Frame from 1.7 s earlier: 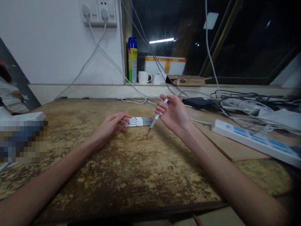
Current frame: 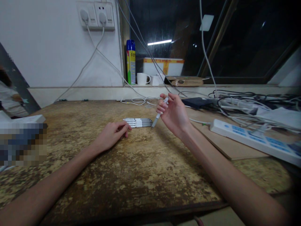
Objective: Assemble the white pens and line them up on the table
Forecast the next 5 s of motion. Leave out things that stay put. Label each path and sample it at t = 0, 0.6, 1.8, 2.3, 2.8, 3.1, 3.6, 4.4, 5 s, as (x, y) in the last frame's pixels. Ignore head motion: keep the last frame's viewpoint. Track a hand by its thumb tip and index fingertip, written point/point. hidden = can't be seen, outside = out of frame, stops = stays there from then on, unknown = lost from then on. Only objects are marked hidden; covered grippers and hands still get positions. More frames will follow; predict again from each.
white pen with gray grip: (159, 113) (159, 113) (137, 121) (138, 125) (138, 136) (138, 145) (137, 148) (141, 148) (141, 148)
left hand: (130, 126)/(131, 133) (130, 126)/(131, 132) (136, 126)/(135, 115) (133, 123)/(130, 123) (129, 141)/(129, 138) (126, 151)/(132, 146) (125, 154)/(131, 149) (128, 130)/(130, 131) (132, 129)/(136, 124)
right hand: (167, 92)/(164, 96) (168, 91)/(164, 96) (139, 116)/(140, 119) (142, 116)/(143, 126) (150, 136)/(149, 136) (151, 148)/(150, 147) (150, 151)/(150, 148) (151, 125)/(148, 126) (146, 127)/(146, 128)

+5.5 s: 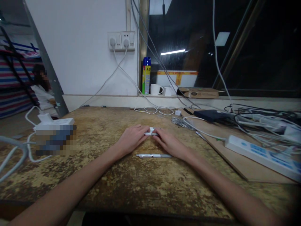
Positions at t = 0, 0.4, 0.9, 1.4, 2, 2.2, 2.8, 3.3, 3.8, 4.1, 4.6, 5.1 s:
white pen with gray grip: (150, 134) (152, 132) (151, 130) (151, 131) (150, 132) (150, 132) (150, 133) (143, 129) (142, 128) (141, 129) (140, 127) (139, 128)
thin black ink refill: hidden hidden hidden hidden hidden hidden hidden (151, 128) (149, 127) (150, 128) (155, 124) (155, 118)
gray pen grip section: (155, 134) (155, 132) (156, 131) (156, 131) (157, 132) (157, 132) (159, 130) (162, 124) (167, 123) hidden hidden hidden
left hand: (150, 136)/(149, 134) (149, 133)/(149, 135) (147, 131)/(149, 132) (148, 133)/(150, 134) (148, 133)/(150, 136) (148, 133)/(147, 139) (149, 131)/(141, 143) (148, 130)/(151, 133) (146, 129)/(149, 128) (146, 131)/(150, 128) (145, 128)/(147, 125) (144, 128)/(146, 127)
right hand: (154, 137)/(152, 136) (158, 136)/(154, 137) (153, 134)/(152, 132) (153, 133)/(151, 134) (151, 135)/(150, 133) (152, 135)/(151, 133) (153, 135)/(154, 133) (158, 128)/(157, 127) (164, 122)/(163, 122) (160, 126)/(158, 128) (165, 121)/(164, 126) (168, 120)/(166, 119)

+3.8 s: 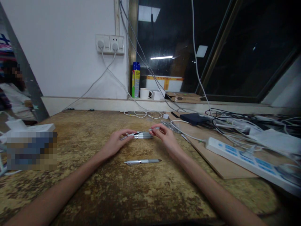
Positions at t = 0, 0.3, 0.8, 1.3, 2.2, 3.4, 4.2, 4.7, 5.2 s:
thin black ink refill: (138, 133) (139, 135) (144, 130) (143, 124) (143, 125) (143, 124) (145, 126) (146, 126) (145, 129)
right hand: (152, 128)/(151, 128) (148, 132)/(147, 134) (153, 127)/(152, 132) (155, 126)/(154, 125) (155, 126)/(154, 125) (156, 125)/(154, 127) (159, 123)/(155, 132) (160, 122)/(156, 132) (156, 125)/(154, 133)

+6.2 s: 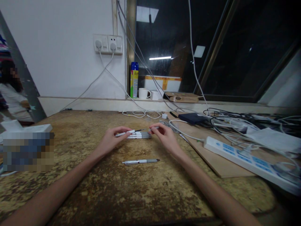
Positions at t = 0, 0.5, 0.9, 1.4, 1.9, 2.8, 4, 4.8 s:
white pen with gray grip: (126, 133) (127, 134) (128, 134) (129, 135) (129, 136) (135, 137) stops
gray pen grip section: (156, 128) (156, 128) (156, 128) (148, 132) (147, 133) (144, 137) stops
left hand: (132, 133)/(133, 132) (132, 134)/(134, 132) (132, 134)/(134, 133) (134, 135)/(136, 135) (136, 137)/(137, 136) (135, 139)/(137, 136) stops
right hand: (152, 128)/(150, 128) (151, 128)/(151, 130) (151, 127)/(151, 129) (144, 134)/(143, 132) (143, 136)/(142, 133) (146, 135)/(142, 134) (146, 136)/(142, 133) (145, 136)/(140, 137)

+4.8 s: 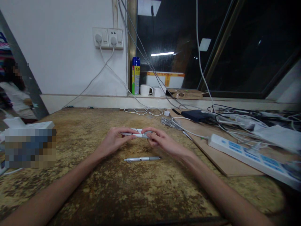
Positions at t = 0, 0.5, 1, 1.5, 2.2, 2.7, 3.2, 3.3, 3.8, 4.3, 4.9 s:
white pen with gray grip: (137, 135) (134, 130) (140, 123) (155, 127) (157, 124) (158, 124) (160, 122) (159, 123) (160, 122) (138, 127) (140, 131)
gray pen grip section: (145, 136) (140, 139) (134, 133) (149, 135) (151, 133) (152, 132) (154, 131) (153, 131) (155, 131) (152, 132) (149, 133)
left hand: (137, 136)/(139, 134) (134, 128)/(135, 127) (132, 126)/(137, 128) (128, 125)/(131, 127) (129, 127)/(133, 129) (131, 130)/(135, 134) (131, 131)/(135, 135) (131, 131)/(135, 135) (131, 131)/(136, 135) (135, 132)/(137, 126) (131, 128)/(129, 130)
right hand: (147, 133)/(141, 134) (143, 132)/(139, 133) (142, 112)/(141, 118) (162, 108)/(160, 115) (166, 109)/(163, 111) (168, 108)/(164, 110) (169, 108)/(164, 110) (169, 108)/(165, 110) (170, 106)/(165, 111) (141, 126)/(140, 127) (148, 128)/(147, 133)

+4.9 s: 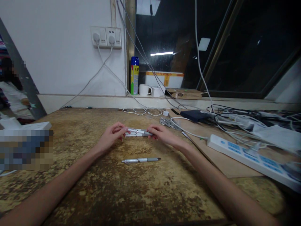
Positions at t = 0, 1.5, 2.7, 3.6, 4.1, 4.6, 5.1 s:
white pen with gray grip: (139, 131) (142, 156) stops
white pen with gray grip: (137, 136) (137, 136) (137, 138) (142, 138) (144, 136) (143, 140) (143, 141)
gray pen grip section: (148, 134) (153, 156) stops
left hand: (130, 129)/(127, 131) (131, 143)/(133, 147) (128, 141)/(131, 139) (137, 138)/(140, 137) (139, 132)/(138, 138) (139, 138)/(137, 144) (140, 138)/(137, 146)
right hand: (147, 129)/(146, 134) (153, 139)/(152, 141) (151, 139)/(148, 137) (148, 140)/(146, 142) (153, 136)/(151, 139) (148, 139)/(147, 139) (147, 140)/(146, 142)

